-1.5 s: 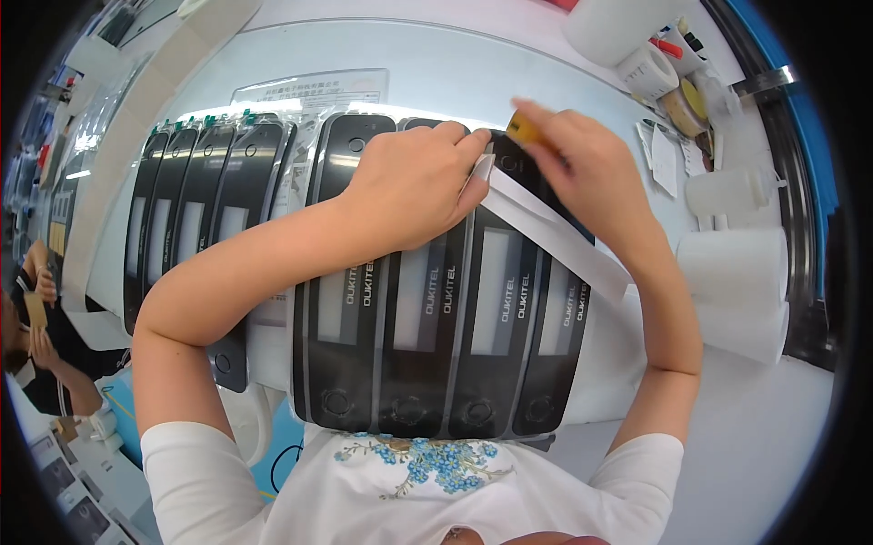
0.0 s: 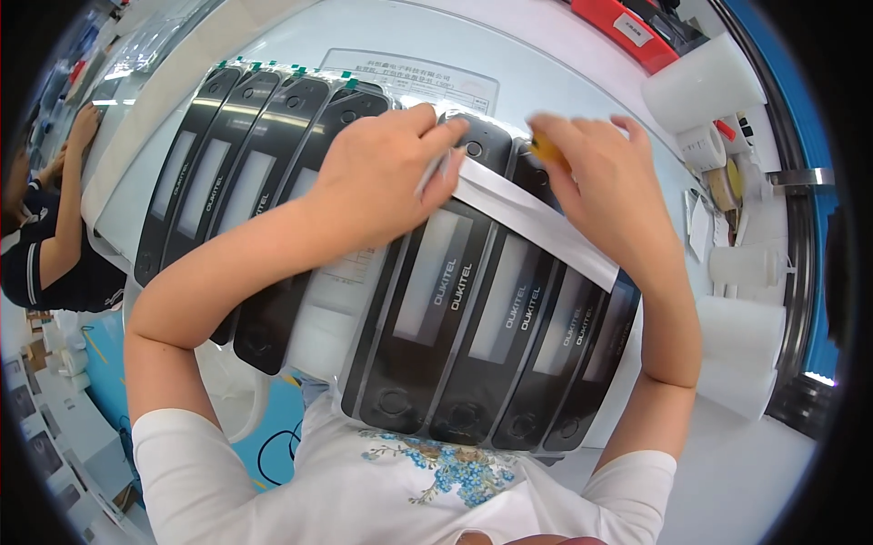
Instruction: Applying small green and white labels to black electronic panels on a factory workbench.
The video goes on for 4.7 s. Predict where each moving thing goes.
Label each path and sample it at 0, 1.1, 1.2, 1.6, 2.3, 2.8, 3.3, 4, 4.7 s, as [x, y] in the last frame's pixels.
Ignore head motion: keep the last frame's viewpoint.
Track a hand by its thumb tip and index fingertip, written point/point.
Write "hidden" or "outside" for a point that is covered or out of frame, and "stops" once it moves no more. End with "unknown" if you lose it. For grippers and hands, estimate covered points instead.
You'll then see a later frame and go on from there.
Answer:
small orange scraper card: [546, 147] [479, 133] [516, 143] hidden hidden [578, 136] stops
white backing strip of green labels: [535, 218] [526, 227] [523, 227] [522, 212] [528, 217] [547, 219] [545, 213] [547, 223] [584, 272]
small green label: hidden hidden hidden hidden [488, 178] [476, 111] stops
small green label: hidden hidden hidden hidden hidden hidden hidden [502, 147] [541, 136]
left hand: [457, 158]/[470, 133] [437, 191]/[442, 162] [442, 197]/[439, 173] [462, 138]/[448, 186] [463, 149]/[434, 203] [451, 183]/[458, 160] [448, 186]/[460, 161] [496, 113]/[483, 196] [520, 211]/[515, 184]
right hand: [555, 150]/[539, 124] [507, 139]/[486, 115] [537, 138]/[521, 112] [507, 170]/[513, 157] [499, 163]/[497, 167] [479, 103]/[489, 117] [478, 109]/[491, 123] [519, 145]/[518, 157] [544, 132]/[556, 143]

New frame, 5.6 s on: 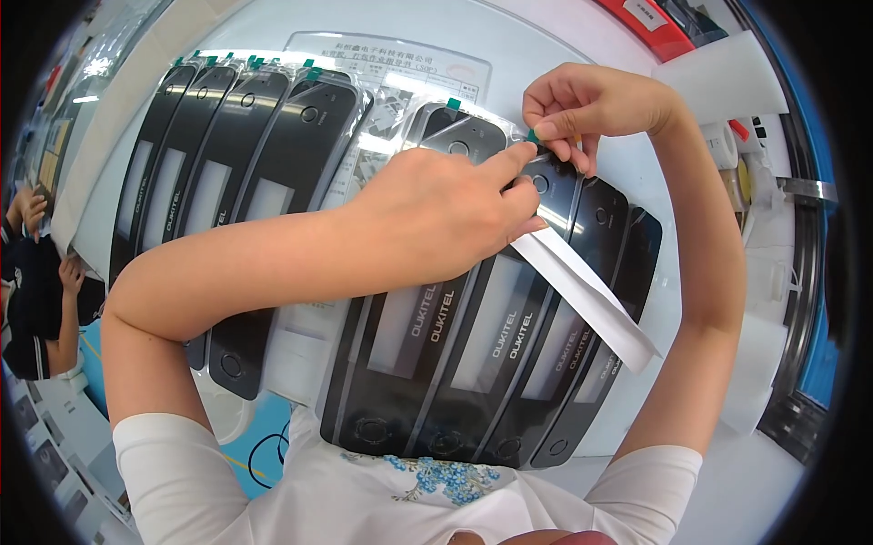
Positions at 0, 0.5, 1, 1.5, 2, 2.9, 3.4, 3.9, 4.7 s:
white backing strip of green labels: [581, 292] [586, 288] [590, 283] [589, 282] [586, 273] [623, 304] [628, 312] [632, 307] [631, 294]
small green label: hidden hidden hidden hidden hidden [629, 186] [596, 164] [591, 168] [587, 167]
left hand: [512, 225]/[510, 190] [508, 228]/[504, 192] [504, 228]/[503, 196] [507, 228]/[506, 193] [543, 197]/[520, 171] [611, 223]/[576, 232] [573, 250]/[575, 222] [570, 254]/[573, 224] [627, 236]/[599, 249]
right hand: [538, 134]/[549, 142] [537, 136]/[549, 144] [540, 125]/[550, 140] [536, 129]/[544, 140] [571, 157]/[567, 160] [643, 191]/[632, 194] [603, 153]/[603, 170] [593, 159]/[601, 173] [634, 214]/[623, 212]

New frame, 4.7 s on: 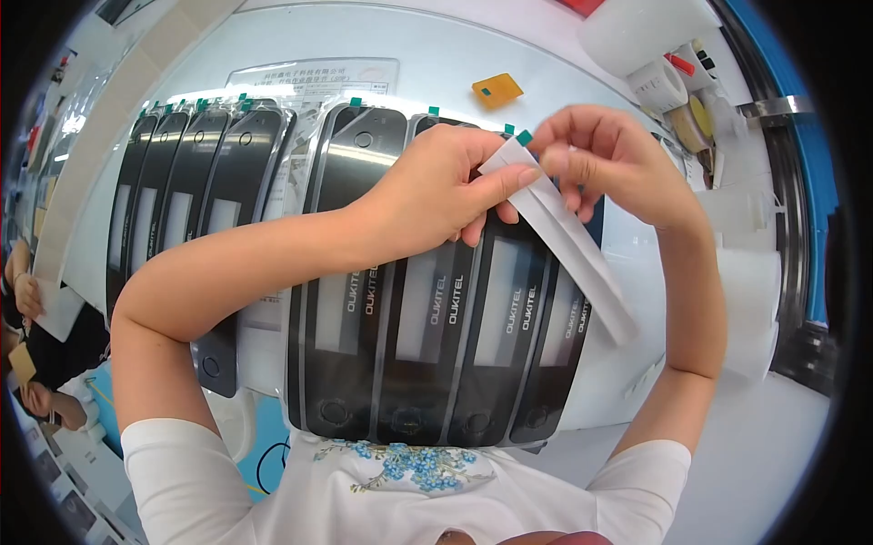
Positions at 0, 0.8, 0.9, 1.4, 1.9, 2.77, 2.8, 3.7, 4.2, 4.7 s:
white backing strip of green labels: [565, 237] [616, 275] [613, 277] [610, 286] [608, 292] [428, 352] [427, 343] [176, 182] [342, 47] [555, 293]
sheet of four black panels: [467, 289] [467, 289] [467, 289] [467, 289] [467, 289] [468, 299] [477, 284] [182, 230] stops
small green label: [356, 101] [356, 101] [356, 101] [356, 101] [356, 101] [339, 33] [338, 31] hidden hidden hidden
small green label: [434, 110] [434, 110] [434, 110] [434, 110] [434, 110] [455, 39] [456, 36] hidden hidden hidden
small green label: [509, 129] [509, 129] [509, 129] [509, 129] [509, 129] [563, 71] [566, 67] hidden hidden hidden
small green label: [524, 138] [584, 144] [582, 149] [576, 156] [571, 155] hidden hidden hidden hidden hidden
left hand: [541, 178]/[521, 200] [546, 216]/[558, 192] [541, 218]/[557, 195] [532, 217]/[556, 199] [533, 219]/[557, 197] [285, 350]/[326, 319] [273, 341]/[317, 317] [77, 214]/[94, 206] [142, 129]/[187, 132] [512, 217]/[491, 239]
right hand: [545, 155]/[542, 159] [593, 137]/[592, 151] [587, 138]/[589, 153] [577, 147]/[584, 160] [587, 142]/[588, 152] [628, 235]/[617, 212] [647, 237]/[633, 202] [275, 184]/[293, 192] [314, 356]/[300, 343] [516, 102]/[501, 64]

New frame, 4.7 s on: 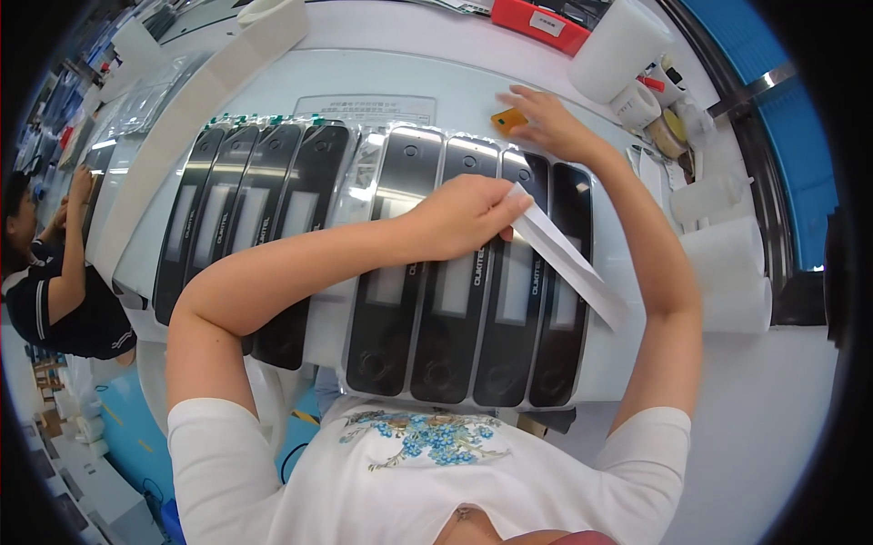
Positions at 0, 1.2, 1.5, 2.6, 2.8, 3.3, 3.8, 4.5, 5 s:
small orange scraper card: [510, 123] [577, 166] [573, 163] [525, 145] [527, 150] [470, 133] [460, 130] [403, 125] [579, 139]
white backing strip of green labels: [565, 256] [583, 217] [576, 221] [539, 202] [543, 211] [513, 200] [472, 185] [449, 178] [504, 202]
left hand: [527, 199]/[513, 223] [548, 190]/[545, 173] [534, 210]/[544, 186] [493, 195]/[496, 179] [479, 196]/[490, 178] [443, 162]/[446, 148] [402, 165]/[414, 147] [389, 174]/[398, 153] [440, 159]/[436, 190]
right hand: [522, 130]/[508, 101] [583, 179]/[577, 154] [581, 179]/[574, 158] [536, 152]/[518, 132] [539, 155]/[520, 132] [485, 140]/[464, 120] [478, 138]/[454, 116] [429, 127]/[404, 112] [583, 144]/[577, 125]

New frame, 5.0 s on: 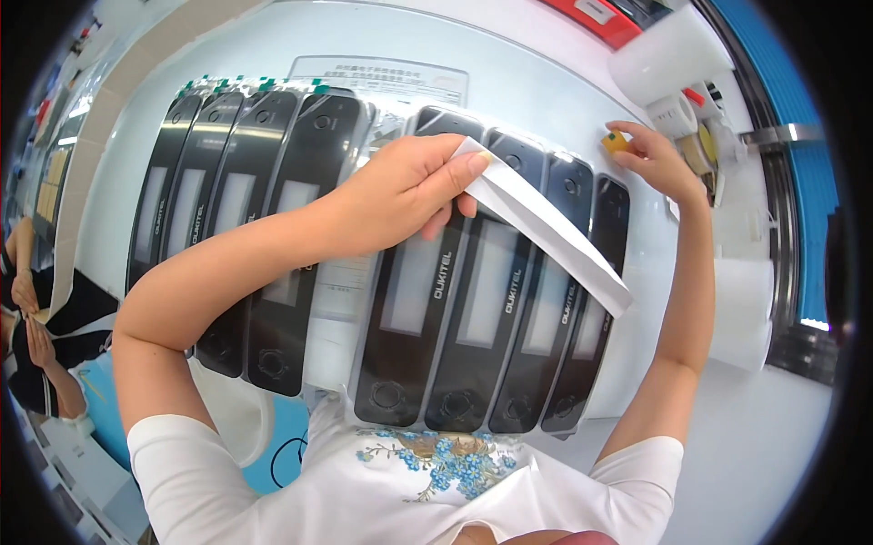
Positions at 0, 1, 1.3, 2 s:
small orange scraper card: [615, 143] [644, 168] stops
white backing strip of green labels: [552, 229] [534, 140] [521, 129] [483, 84]
left hand: [483, 164]/[469, 198] [556, 204]/[545, 178] [562, 206]/[562, 184] [579, 190]/[573, 164]
right hand: [617, 148]/[612, 125] [574, 215]/[554, 187] [598, 198]/[567, 200] [593, 210]/[578, 205]

